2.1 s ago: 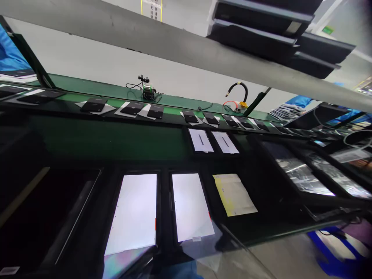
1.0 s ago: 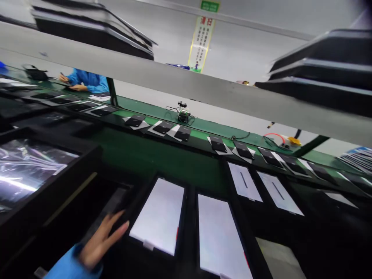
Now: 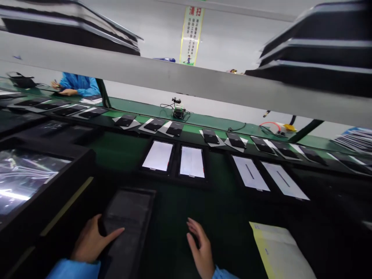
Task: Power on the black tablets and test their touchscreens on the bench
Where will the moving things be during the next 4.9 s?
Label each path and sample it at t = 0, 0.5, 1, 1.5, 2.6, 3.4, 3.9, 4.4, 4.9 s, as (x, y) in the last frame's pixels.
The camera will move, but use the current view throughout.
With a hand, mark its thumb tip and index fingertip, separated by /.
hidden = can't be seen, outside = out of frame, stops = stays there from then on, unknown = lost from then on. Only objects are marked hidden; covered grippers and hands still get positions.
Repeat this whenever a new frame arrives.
black tablet: (127, 232) (170, 242) (171, 243) (170, 243) (169, 251) (168, 253) (167, 256) stops
left hand: (121, 224)/(105, 216) (157, 241)/(146, 222) (158, 236)/(151, 223) (151, 233)/(150, 222) (149, 231)/(150, 224) (149, 234)/(150, 224) (151, 236)/(152, 224) (156, 241)/(153, 222) (155, 240)/(153, 224)
right hand: (190, 234)/(190, 220) (190, 225)/(193, 212) (190, 224)/(193, 212) (191, 224)/(194, 212) (207, 266)/(213, 239) (173, 267)/(176, 239) (214, 259)/(214, 246) (214, 256)/(213, 243) (211, 254)/(211, 243)

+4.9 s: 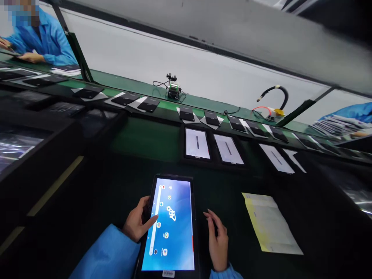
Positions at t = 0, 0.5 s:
left hand: (157, 213)/(153, 199) (149, 202)/(153, 201)
right hand: (210, 220)/(208, 211) (172, 181)/(169, 177)

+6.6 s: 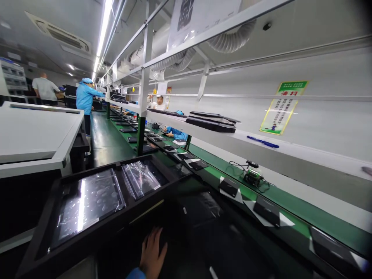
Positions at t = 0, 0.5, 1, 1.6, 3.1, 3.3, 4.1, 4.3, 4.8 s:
black tablet: (227, 248) (227, 248) outside outside outside outside outside outside outside
left hand: (163, 242)/(162, 228) (170, 262)/(172, 246) (165, 273)/(183, 265) outside outside/(174, 249) (173, 277)/(176, 248) (171, 271)/(177, 244) (172, 272)/(176, 245) (170, 274)/(176, 248)

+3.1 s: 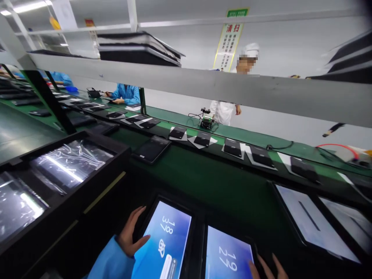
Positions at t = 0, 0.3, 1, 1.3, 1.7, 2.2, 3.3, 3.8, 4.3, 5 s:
black tablet: (163, 244) (162, 248) (165, 252) (163, 255) (163, 255) (163, 254) (165, 256) (166, 252) stops
black tablet: hidden (228, 269) outside outside outside outside stops

